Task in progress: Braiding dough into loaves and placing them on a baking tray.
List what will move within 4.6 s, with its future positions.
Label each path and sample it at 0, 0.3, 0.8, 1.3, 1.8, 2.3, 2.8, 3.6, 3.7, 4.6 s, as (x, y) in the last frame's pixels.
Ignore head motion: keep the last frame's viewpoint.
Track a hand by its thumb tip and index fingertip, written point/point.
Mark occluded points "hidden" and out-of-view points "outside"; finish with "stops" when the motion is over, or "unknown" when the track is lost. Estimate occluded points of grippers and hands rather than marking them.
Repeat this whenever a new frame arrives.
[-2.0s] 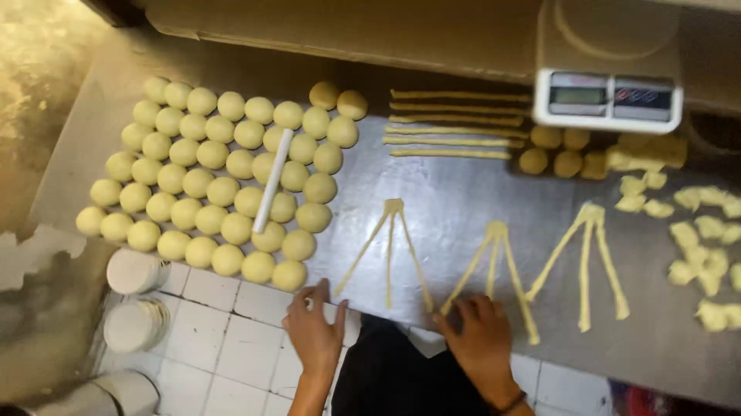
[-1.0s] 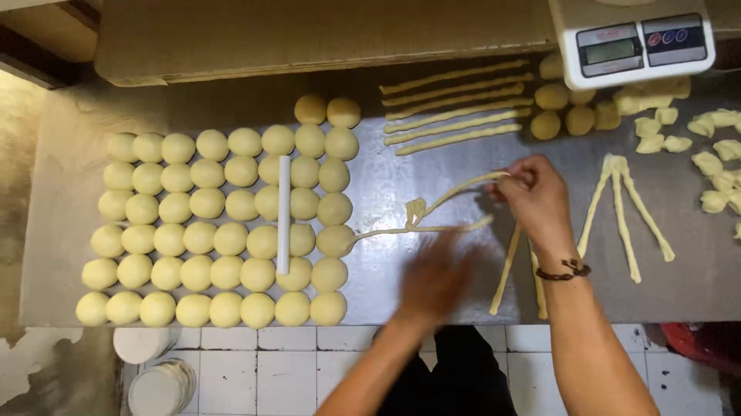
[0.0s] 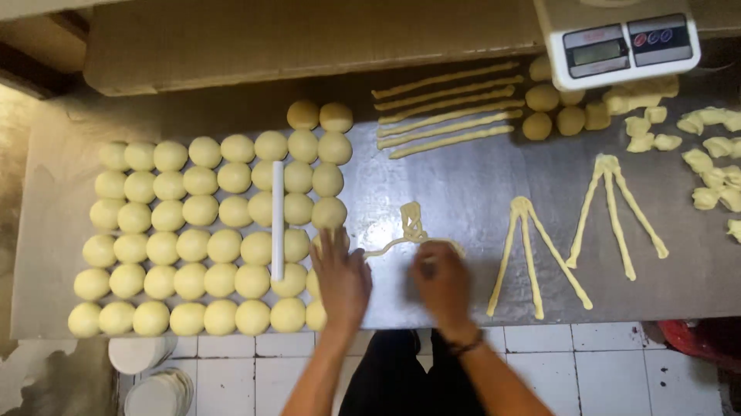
three-strand dough braid: (412, 229) (412, 231) (411, 236) (412, 237) (410, 240) (410, 241) (415, 235) (399, 261) (403, 255) outside
left hand: (369, 267)/(362, 250) (388, 251)/(384, 239) (381, 263)/(378, 254) (437, 292)/(431, 275) (420, 277)/(423, 270) (402, 272)/(402, 268) (427, 272)/(417, 267) (398, 285)/(386, 280) (389, 277)/(378, 277) outside
right hand: (415, 264)/(419, 257) (437, 267)/(443, 255) (394, 280)/(395, 267) (435, 266)/(435, 257) (436, 265)/(435, 259) (436, 291)/(421, 282) (513, 287)/(501, 265) (406, 243)/(406, 232) (437, 249)/(432, 235) outside

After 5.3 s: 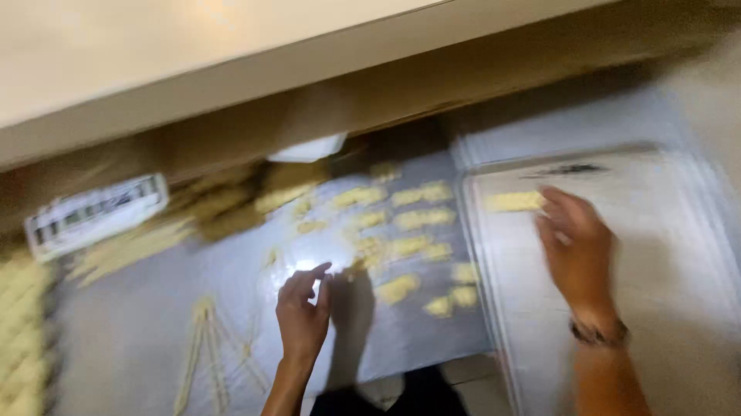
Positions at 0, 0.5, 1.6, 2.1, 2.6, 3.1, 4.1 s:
three-strand dough braid: (208, 347) (207, 348) (179, 323) (184, 325) (187, 329) (180, 334) (191, 331)
left hand: (326, 284)/(326, 269) (167, 415)/(164, 415) (124, 338)/(120, 327) (187, 374)/(179, 358) (174, 375)/(168, 368) (144, 360)/(143, 348) (203, 391)/(202, 373)
right hand: (536, 225)/(540, 197) (255, 395)/(264, 384) (148, 370)/(160, 336) (211, 338)/(215, 336) (237, 338)/(240, 328) (186, 367)/(193, 354) (203, 371)/(200, 362)

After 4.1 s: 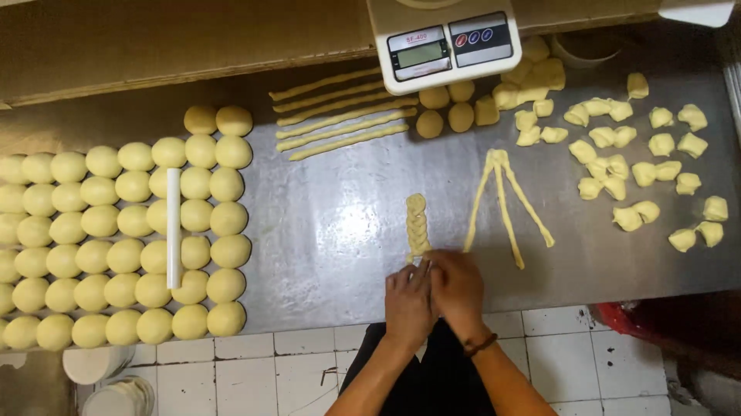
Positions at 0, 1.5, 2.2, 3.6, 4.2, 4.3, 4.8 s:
three-strand dough braid: (417, 226) (419, 233) (656, 218) outside stops
three-strand dough braid: (504, 201) (504, 201) (504, 201) (504, 201) (495, 184) (494, 185) (497, 174)
left hand: (433, 286)/(432, 269) (427, 284)/(412, 263) (606, 236)/(584, 194) (483, 277)/(451, 259) (466, 187)/(451, 174) (488, 195)/(479, 188) (441, 187)/(437, 182)
right hand: (432, 267)/(427, 258) (448, 212)/(419, 199) (704, 239)/(693, 182) (561, 263)/(571, 245) (516, 253)/(528, 250) (551, 222)/(555, 229) (499, 193)/(513, 171)

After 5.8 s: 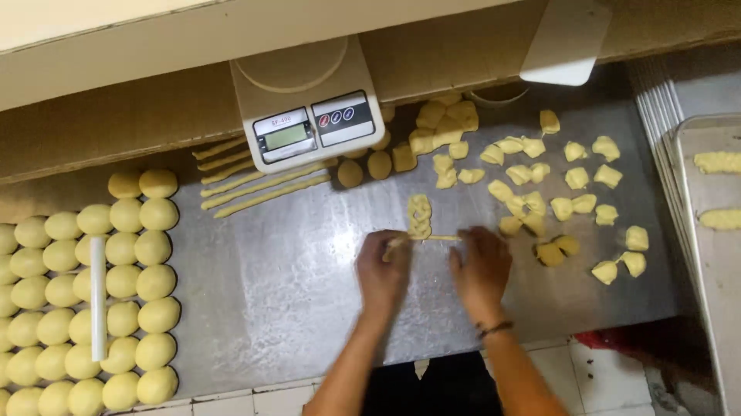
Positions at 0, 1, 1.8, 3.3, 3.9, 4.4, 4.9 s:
three-strand dough braid: (419, 221) (420, 226) (420, 226) (415, 228) (420, 232) (722, 283) outside
left hand: (414, 251)/(406, 234) (437, 294)/(433, 271) (422, 279)/(416, 273) (434, 289)/(427, 255) (421, 257)/(414, 255) (682, 299)/(684, 255) (731, 279)/(734, 274)
right hand: (451, 248)/(457, 233) (435, 273)/(427, 256) (439, 278)/(419, 267) (445, 217)/(425, 200) (426, 224)/(425, 210) outside outside

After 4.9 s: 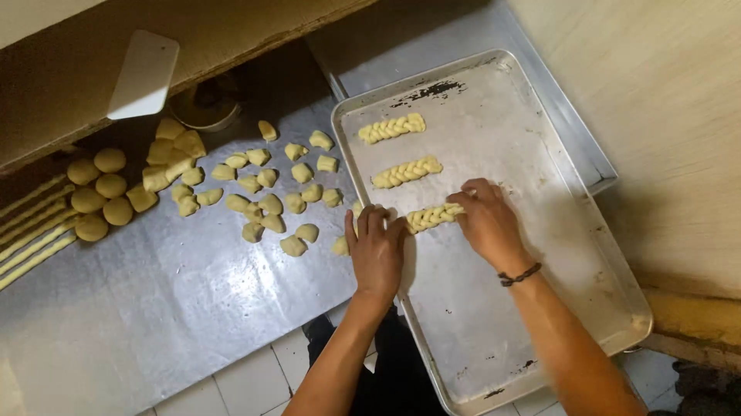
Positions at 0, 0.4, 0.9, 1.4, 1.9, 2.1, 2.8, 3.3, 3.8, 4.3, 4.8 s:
three-strand dough braid: (433, 216) (419, 225) stops
small piece of dough: (307, 232) (307, 232) (286, 240) (240, 265) (199, 288) (195, 303) (202, 289) outside outside stops
small piece of dough: (182, 193) (182, 193) (182, 193) (182, 193) (182, 193) (182, 193) (182, 193) (182, 193) (182, 193) (154, 362) (144, 371)
left hand: (404, 229)/(404, 224) (341, 273)/(341, 251) (196, 381)/(189, 361) (140, 391)/(129, 372) (171, 300)/(165, 278) (154, 306)/(144, 289) (144, 316)/(132, 286) outside outside outside outside
right hand: (459, 219)/(447, 202) (419, 227)/(411, 205) (286, 254)/(280, 227) (171, 321)/(178, 275) (225, 290)/(203, 269) (218, 287)/(211, 267) (249, 265)/(247, 255) outside (176, 206)/(179, 191) (178, 367)/(159, 340) (132, 399)/(120, 351)

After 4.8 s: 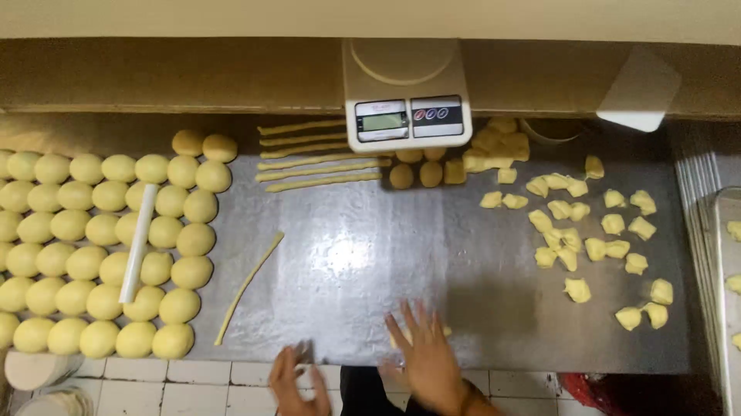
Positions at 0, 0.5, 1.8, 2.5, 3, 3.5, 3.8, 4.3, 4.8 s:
small piece of dough: (419, 336) (418, 293) (289, 289) (300, 291) stops
small piece of dough: (491, 200) (491, 200) (491, 200) (491, 200) (456, 303) (442, 285) (433, 274) (436, 276) (438, 278)
left hand: (322, 366)/(297, 346) (385, 303)/(389, 296) (320, 342)/(301, 322) (348, 383)/(334, 354) unknown
right hand: (376, 351)/(390, 301) (446, 294)/(440, 283) (303, 247)/(296, 242) (387, 211)/(377, 196) (453, 316)/(453, 296) (410, 307)/(405, 287) (442, 272)/(433, 245) (437, 313)/(435, 277) (466, 279)/(463, 261)

